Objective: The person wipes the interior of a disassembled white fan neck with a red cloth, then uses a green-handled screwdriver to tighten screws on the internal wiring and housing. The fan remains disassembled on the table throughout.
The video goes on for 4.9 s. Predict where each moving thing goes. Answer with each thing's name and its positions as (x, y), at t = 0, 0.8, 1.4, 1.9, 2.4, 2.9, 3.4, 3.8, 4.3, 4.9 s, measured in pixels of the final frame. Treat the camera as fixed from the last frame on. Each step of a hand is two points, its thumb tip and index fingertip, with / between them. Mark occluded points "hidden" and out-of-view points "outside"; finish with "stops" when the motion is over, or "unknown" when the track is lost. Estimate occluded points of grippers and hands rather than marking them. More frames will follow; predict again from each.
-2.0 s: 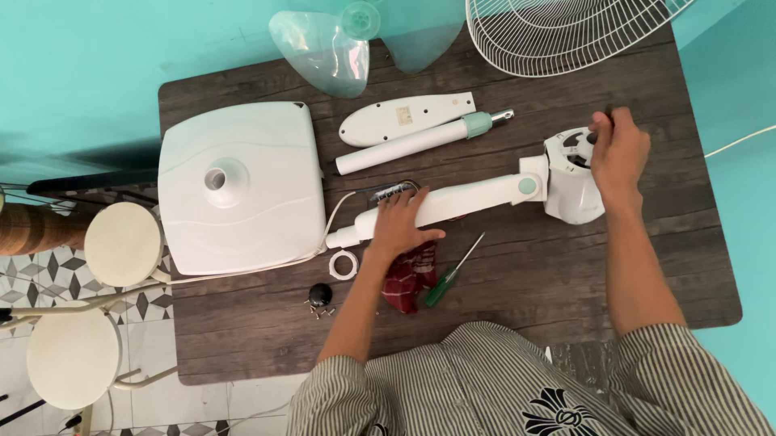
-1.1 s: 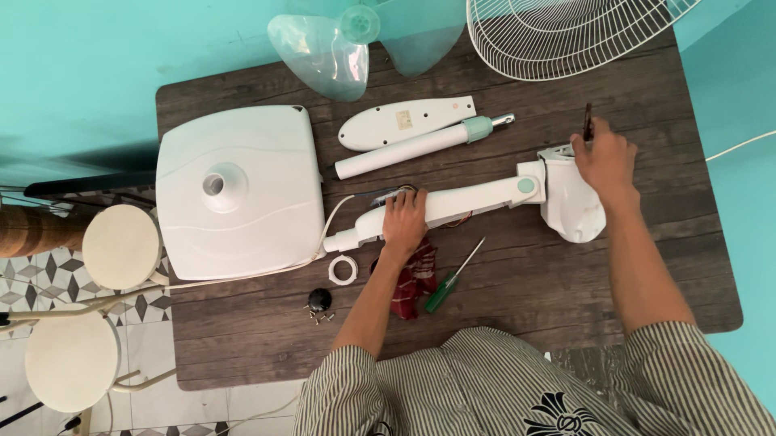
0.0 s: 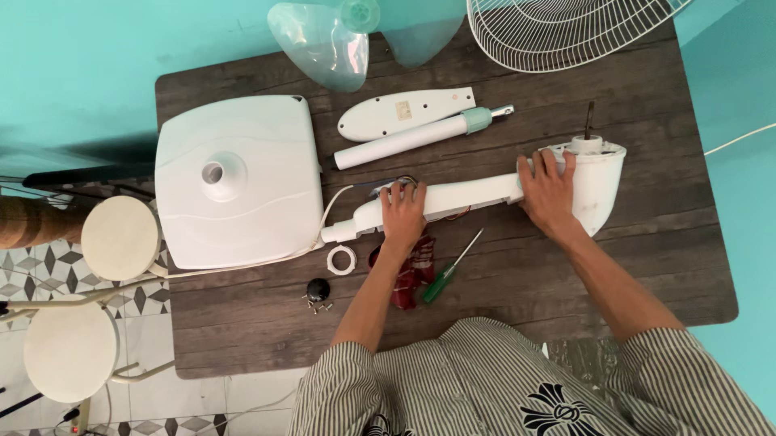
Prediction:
white fan neck with motor housing: (473, 193) (468, 193) (483, 193) (470, 196) (472, 197) (432, 205) (496, 195) (474, 194) stops
red plaid cloth: (413, 271) (414, 260) (432, 199) (409, 195) (400, 200) (475, 197) (449, 192) (403, 195) (366, 206) (355, 209)
left hand: (416, 210)/(421, 182) (407, 272)/(403, 248) (456, 203)/(441, 181) (427, 197)/(408, 188) (417, 194)/(401, 187) (511, 201)/(501, 177) (471, 203)/(458, 186) (415, 198)/(401, 188) (373, 204)/(363, 194) (355, 206)/(345, 203)

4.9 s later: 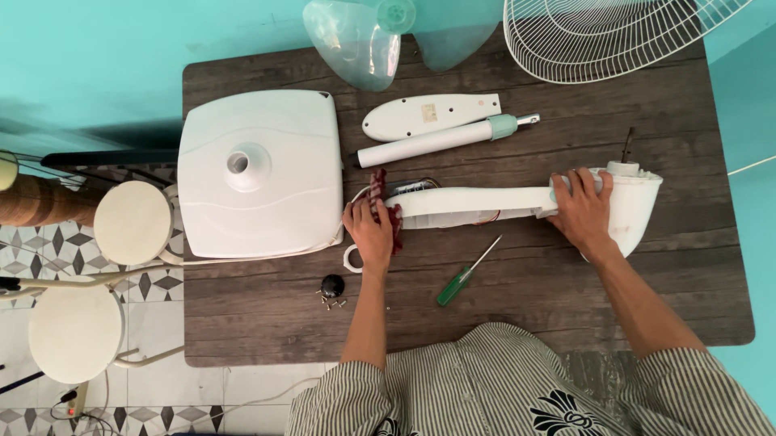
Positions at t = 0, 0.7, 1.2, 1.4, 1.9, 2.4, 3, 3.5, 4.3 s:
red plaid cloth: (381, 206) (401, 207) (441, 222) (448, 228) (461, 244) (469, 259) (505, 272) (544, 283) (555, 283)
left hand: (379, 203)/(369, 200) (404, 210)/(387, 199) (446, 235)/(439, 221) (453, 244)/(447, 229) (463, 253)/(454, 240) (465, 252)/(454, 234) (499, 286)/(496, 260) (505, 298)/(500, 280) (464, 297)/(461, 282)
right hand: (551, 217)/(555, 177) (550, 218)/(551, 178) (551, 221)/(550, 181) (551, 221)/(550, 182) (552, 217)/(552, 178) (520, 249)/(518, 219) (495, 293)/(501, 265) (554, 292)/(563, 272) (566, 292)/(596, 270)

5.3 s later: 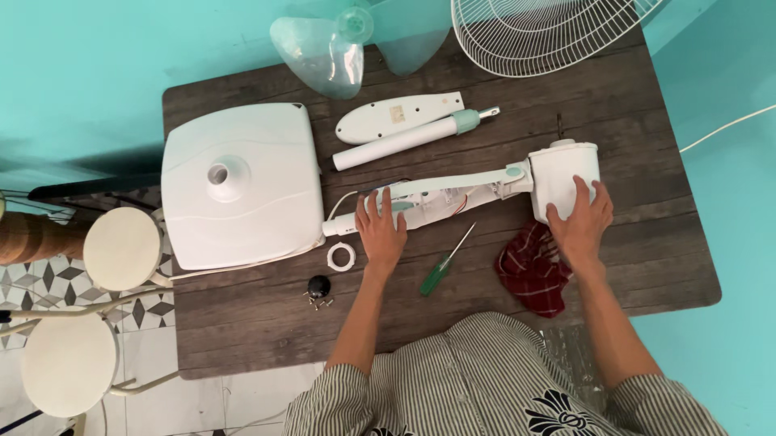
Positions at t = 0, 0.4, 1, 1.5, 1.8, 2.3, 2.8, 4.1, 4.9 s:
push-button switch with colored wires: hidden hidden hidden hidden hidden (400, 217) (413, 243) (413, 248) (421, 251)
left hand: (400, 215)/(386, 189) (391, 206)/(384, 179) (388, 194)/(386, 174) (388, 184)/(386, 164) (389, 184)/(386, 163) (387, 183)/(385, 163) (389, 193)/(385, 170) (384, 210)/(377, 189) (428, 276)/(406, 248)
right hand: (550, 208)/(576, 179) (522, 206)/(537, 164) (480, 226)/(478, 216) (433, 223)/(436, 208) (428, 216)/(424, 212) (436, 226)/(444, 236) (446, 236)/(451, 245) (455, 239)/(452, 245) (461, 238)/(458, 244)

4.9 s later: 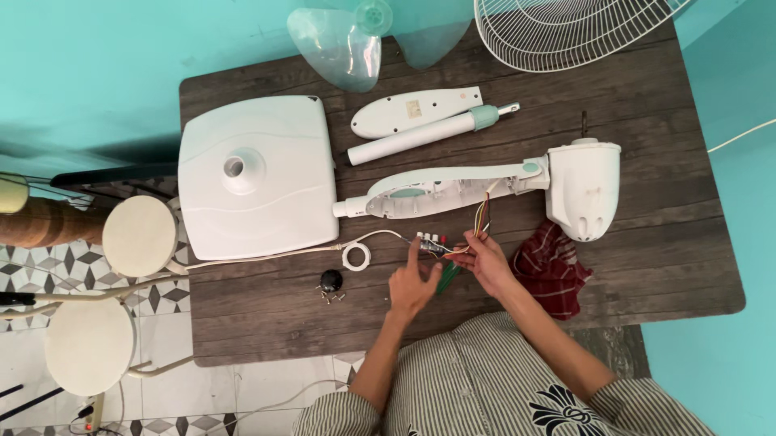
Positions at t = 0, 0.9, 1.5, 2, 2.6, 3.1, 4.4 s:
left hand: (437, 268)/(415, 239) (408, 199)/(397, 181) (421, 180)/(419, 160) (435, 178)/(418, 165) (430, 170)/(419, 168) (425, 173)/(417, 158) (421, 218)/(396, 172)
right hand: (472, 232)/(468, 238) (599, 200)/(633, 200) (600, 185)/(594, 194) (602, 177)/(603, 188) (605, 177)/(605, 199) (605, 174)/(626, 185) (490, 206)/(490, 155)

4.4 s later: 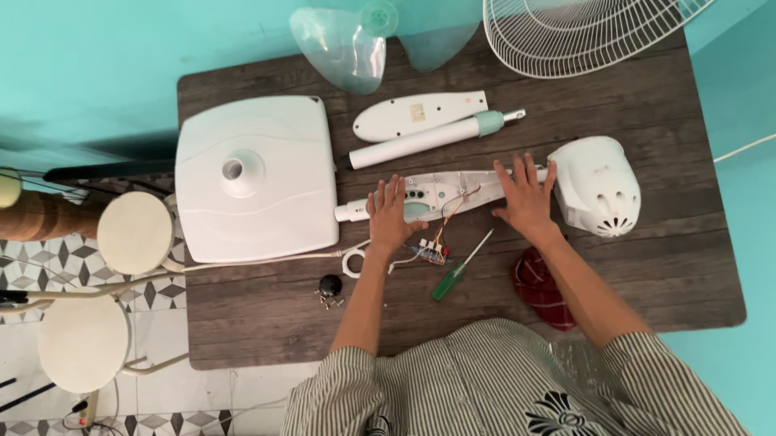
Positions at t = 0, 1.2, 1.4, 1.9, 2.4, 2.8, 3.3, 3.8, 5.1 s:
push-button switch with colored wires: (433, 252) (430, 250) (425, 256) (428, 256) (419, 256) (407, 243) (391, 210) (401, 188) (413, 190)
white power cord: (264, 260) (264, 260) (264, 260) (264, 260) (264, 260) (263, 261) (263, 257) (265, 250) (265, 245)
left hand: (426, 227)/(400, 179) (434, 250)/(412, 255) (424, 253)/(411, 251) (427, 254)/(408, 253) (419, 254)/(408, 252) (415, 249)/(396, 242) (397, 217)/(387, 201) (405, 196)/(397, 179) (415, 202)/(414, 188)

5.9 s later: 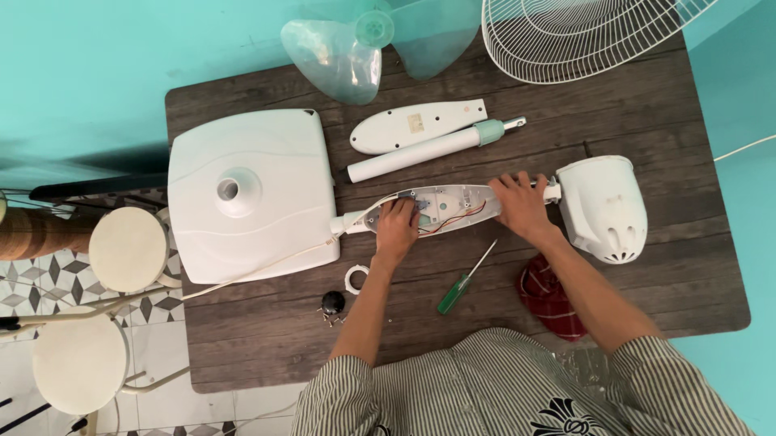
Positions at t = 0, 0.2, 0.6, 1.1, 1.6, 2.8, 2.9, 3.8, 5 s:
left hand: (417, 215)/(413, 205) (418, 216)/(415, 206) (404, 234)/(400, 207) (384, 246)/(379, 220) (381, 218)/(366, 195) (394, 255)/(376, 227) (397, 246)/(378, 218) (410, 237)/(389, 218) (366, 269)/(358, 258)

